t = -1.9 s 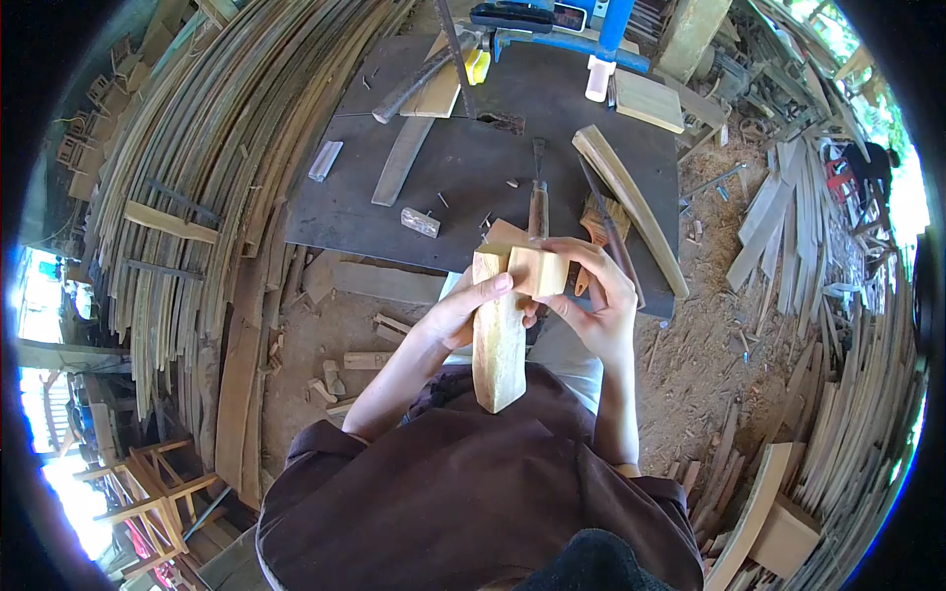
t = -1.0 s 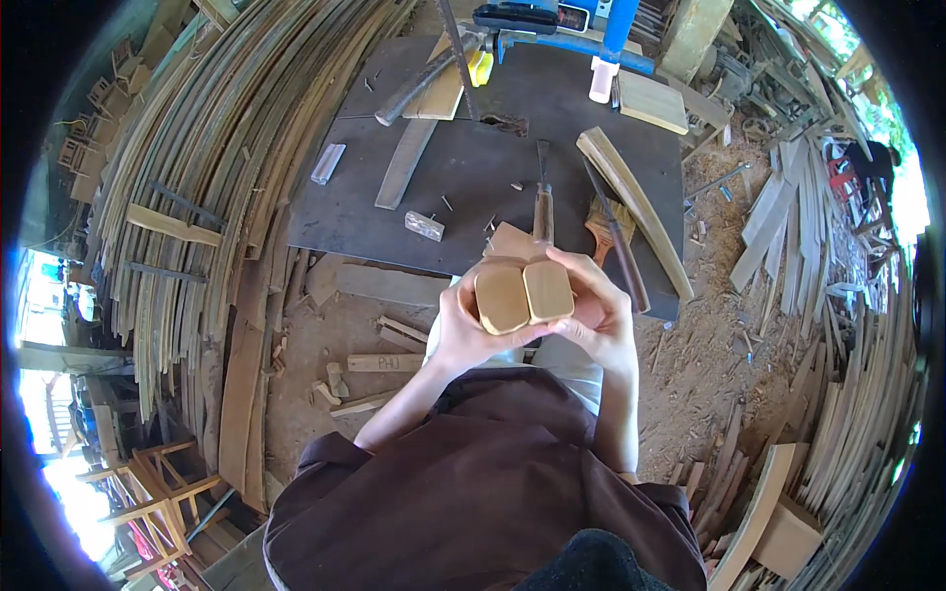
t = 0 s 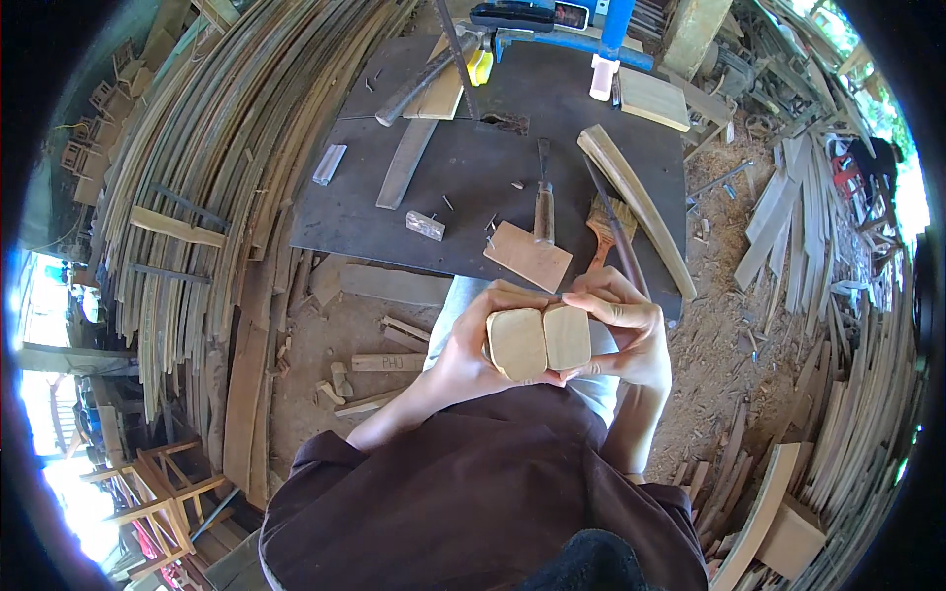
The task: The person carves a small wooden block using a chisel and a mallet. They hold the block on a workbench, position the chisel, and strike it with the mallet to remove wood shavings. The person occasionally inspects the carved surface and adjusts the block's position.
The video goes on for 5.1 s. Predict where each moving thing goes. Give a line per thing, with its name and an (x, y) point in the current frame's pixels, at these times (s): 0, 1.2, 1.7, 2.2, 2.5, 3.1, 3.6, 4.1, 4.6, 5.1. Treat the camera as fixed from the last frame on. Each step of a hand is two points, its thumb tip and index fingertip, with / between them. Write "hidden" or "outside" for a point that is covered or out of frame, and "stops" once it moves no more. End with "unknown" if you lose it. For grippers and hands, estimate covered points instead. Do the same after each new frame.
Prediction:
long pale wooden block: (516, 343) (496, 314) (495, 311) (499, 311) (493, 310) (487, 308) (491, 281) (487, 317) (483, 324) (511, 273)
small rounded wooden cube: (568, 337) (559, 241) (557, 252) (545, 267) (535, 263) (475, 224) (535, 268) (537, 310) (532, 316) (550, 266)
left hand: (558, 382)/(539, 306) (540, 288)/(540, 268) (538, 303)/(536, 266) (525, 298)/(532, 257) (519, 289)/(523, 252) (438, 227)/(492, 222) (536, 309)/(505, 254) (536, 344)/(512, 278) (535, 344)/(513, 283) (546, 298)/(532, 248)
right hand: (561, 388)/(559, 302) (551, 257)/(552, 213) (546, 283)/(552, 219) (534, 305)/(554, 246) (525, 293)/(546, 236) (523, 301)/(527, 246) (541, 308)/(550, 239) (544, 346)/(549, 277) (539, 355)/(547, 282) (522, 328)/(555, 238)

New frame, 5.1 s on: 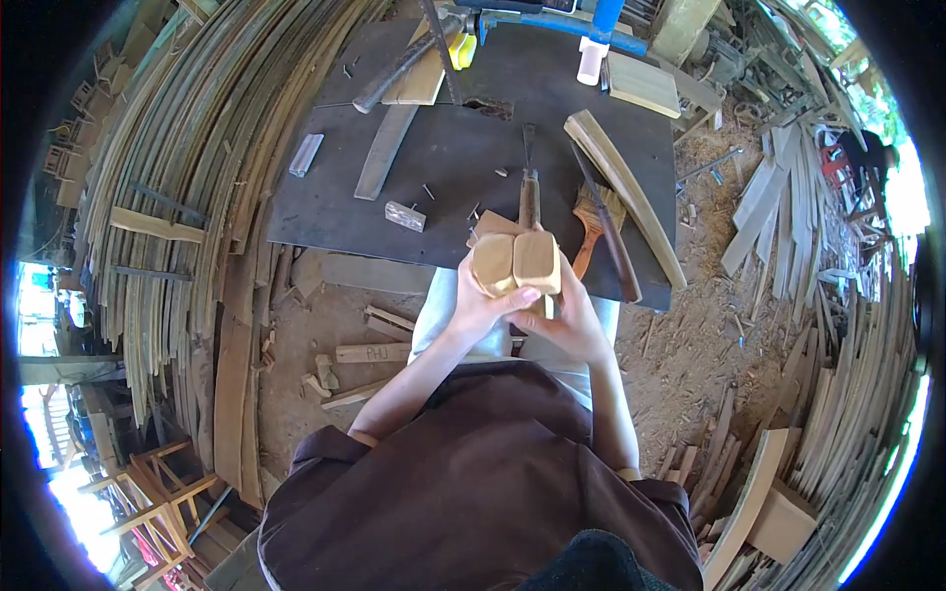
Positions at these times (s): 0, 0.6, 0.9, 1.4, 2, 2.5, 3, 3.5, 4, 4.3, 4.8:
long pale wooden block: (495, 266) (551, 278) (555, 271) (553, 257) (548, 249) (546, 252) (560, 238) (550, 196) (526, 195) (523, 203) (524, 206)
small rounded wooden cube: (537, 259) (526, 248) (521, 252) (515, 246) (510, 233) (343, 233) (402, 241) (371, 226) (357, 221) stops
flat reddish-brown wooden block: (495, 226) (495, 226) (495, 226) (495, 226) (495, 226) (495, 226) (495, 226) (495, 226) (495, 226) (513, 235) (522, 224)
short wide-bladed chisel: (529, 185) (529, 185) (529, 185) (529, 185) (529, 185) (529, 185) (545, 170) (545, 161) stops
left hand: (533, 293)/(517, 240) (527, 278)/(523, 220) (513, 280)/(514, 233) (509, 271)/(505, 226) (513, 259)/(511, 206) (324, 237)/(361, 224) (385, 242)/(410, 245) (386, 234)/(355, 218) (432, 242)/(415, 221) (480, 248)/(476, 232) (496, 266)/(501, 251)
right hand: (508, 324)/(541, 228) (544, 302)/(549, 237) (544, 297)/(532, 240) (539, 284)/(546, 216) (535, 275)/(547, 208) (572, 286)/(581, 239) (578, 268)/(590, 251) (574, 217)/(587, 200) (548, 229)/(561, 200) (544, 249)/(555, 214) (513, 270)/(521, 268)

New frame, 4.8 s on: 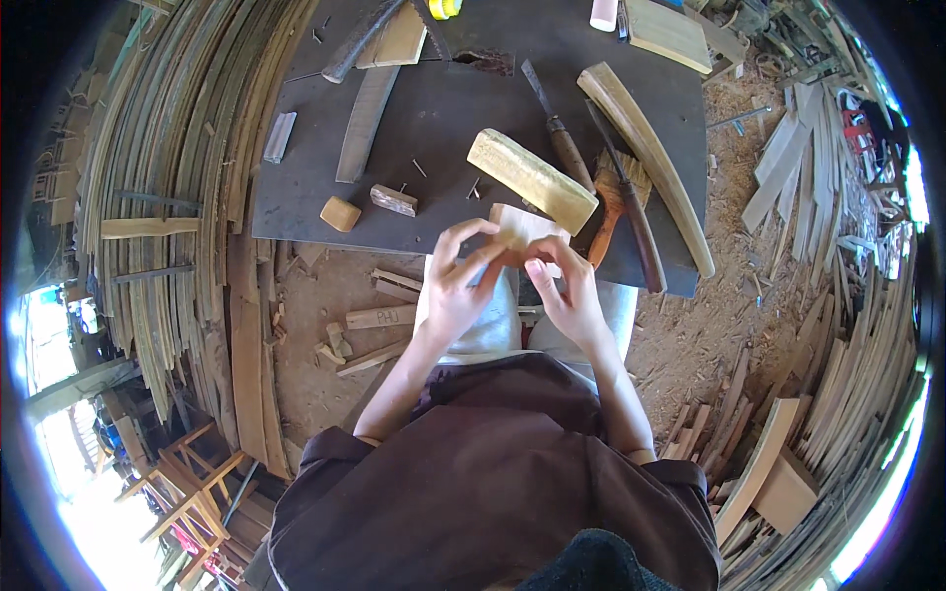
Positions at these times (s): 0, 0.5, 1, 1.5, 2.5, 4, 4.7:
flat reddish-brown wooden block: (528, 233) (523, 239) (529, 236) (526, 235) (504, 242) stops
long dark-handled chisel: (631, 199) (631, 199) (631, 199) (631, 199) (657, 255) (573, 234) (687, 259)
left hand: (501, 254)/(506, 241) (505, 267)/(502, 196) (488, 239)/(534, 216) (488, 251)/(513, 206) (488, 270)/(451, 211) (514, 254)/(511, 237) (518, 270)/(520, 269)
right hand: (521, 263)/(530, 258) (524, 256)/(530, 267) (530, 248)/(537, 264) (506, 255)/(514, 263) (713, 302)/(730, 283) (726, 183)/(721, 224) (722, 219)/(720, 240)

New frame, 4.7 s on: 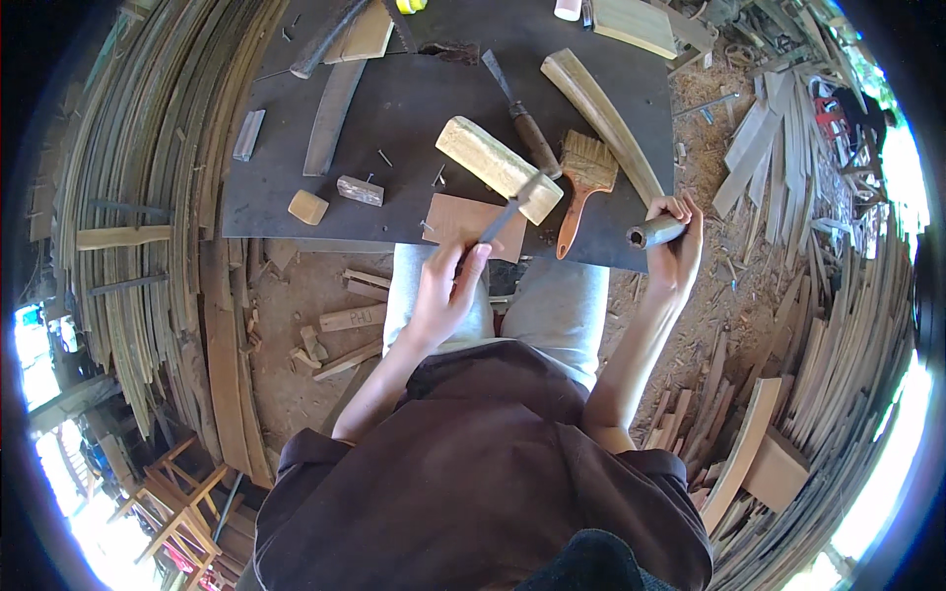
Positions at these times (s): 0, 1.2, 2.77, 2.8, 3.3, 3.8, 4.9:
long dark-handled chisel: (656, 232) (615, 274) (617, 260) (618, 260) (637, 280) (513, 249) (514, 177)
left hand: (485, 253)/(488, 253) (530, 310)/(520, 327) (529, 296)/(531, 269) (528, 294)/(530, 268) (536, 294)/(540, 270) (349, 320)/(441, 258) (521, 196)/(518, 196)
right hand: (691, 196)/(689, 217) (723, 211)/(728, 226) (724, 209)/(719, 234) (726, 211)/(722, 236) (766, 257)/(766, 273) (641, 177)/(608, 194) (538, 202)/(551, 157)

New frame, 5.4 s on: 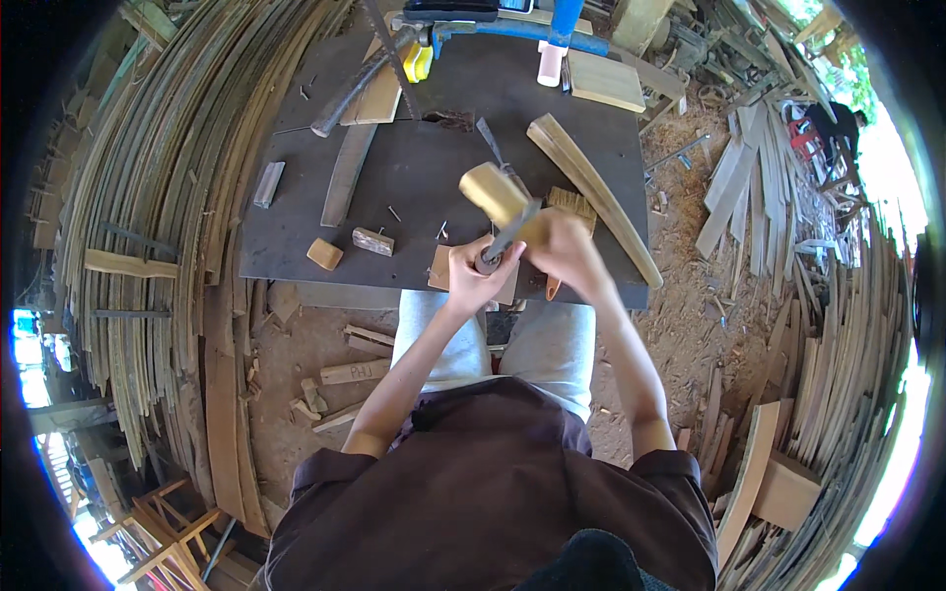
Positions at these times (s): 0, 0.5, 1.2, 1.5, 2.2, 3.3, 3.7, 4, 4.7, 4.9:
long pale wooden block: (506, 205) (728, 238) (595, 239) (721, 150) (765, 146) (710, 163) (673, 177) (708, 147) (600, 217) (794, 198)
long dark-handled chisel: (501, 244) (507, 223) (510, 234) (517, 225) (518, 224) (514, 223) (508, 222) (508, 222) (511, 229) (517, 223)
right hand: (520, 241)/(538, 232) (730, 340)/(753, 209) (670, 304)/(654, 200) (695, 281)/(684, 181) (756, 272)/(711, 148) (807, 275)/(659, 163) (761, 239)/(627, 164) (714, 304)/(742, 123) (663, 352)/(677, 172) (662, 319)/(760, 182)

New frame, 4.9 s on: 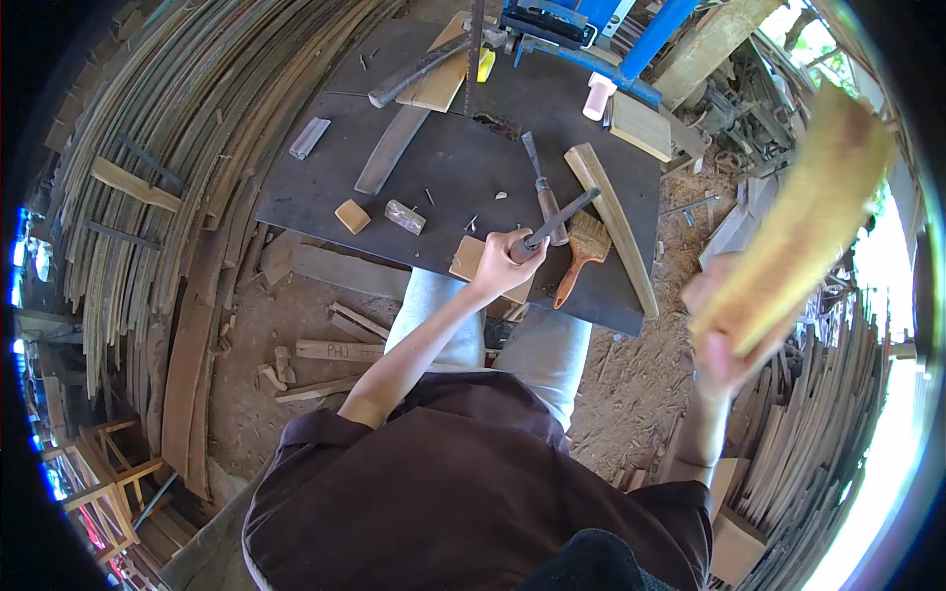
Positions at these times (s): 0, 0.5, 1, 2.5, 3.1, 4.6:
long pale wooden block: (795, 229) (623, 211) (588, 224) (595, 221) (594, 224) (580, 260)
long dark-handled chisel: (542, 232) (520, 215) (412, 233) (516, 308) (653, 306) (678, 277)
left hand: (544, 243)/(524, 259) (535, 231)/(519, 249) (388, 222)/(428, 267) (458, 259)/(455, 249) (565, 222)/(592, 188) (533, 259)/(560, 230)
right hand: (685, 315)/(770, 224) (609, 261)/(653, 212) (588, 263)/(619, 235) (521, 358)/(531, 360) (622, 346)/(617, 349) (612, 298)/(619, 297)

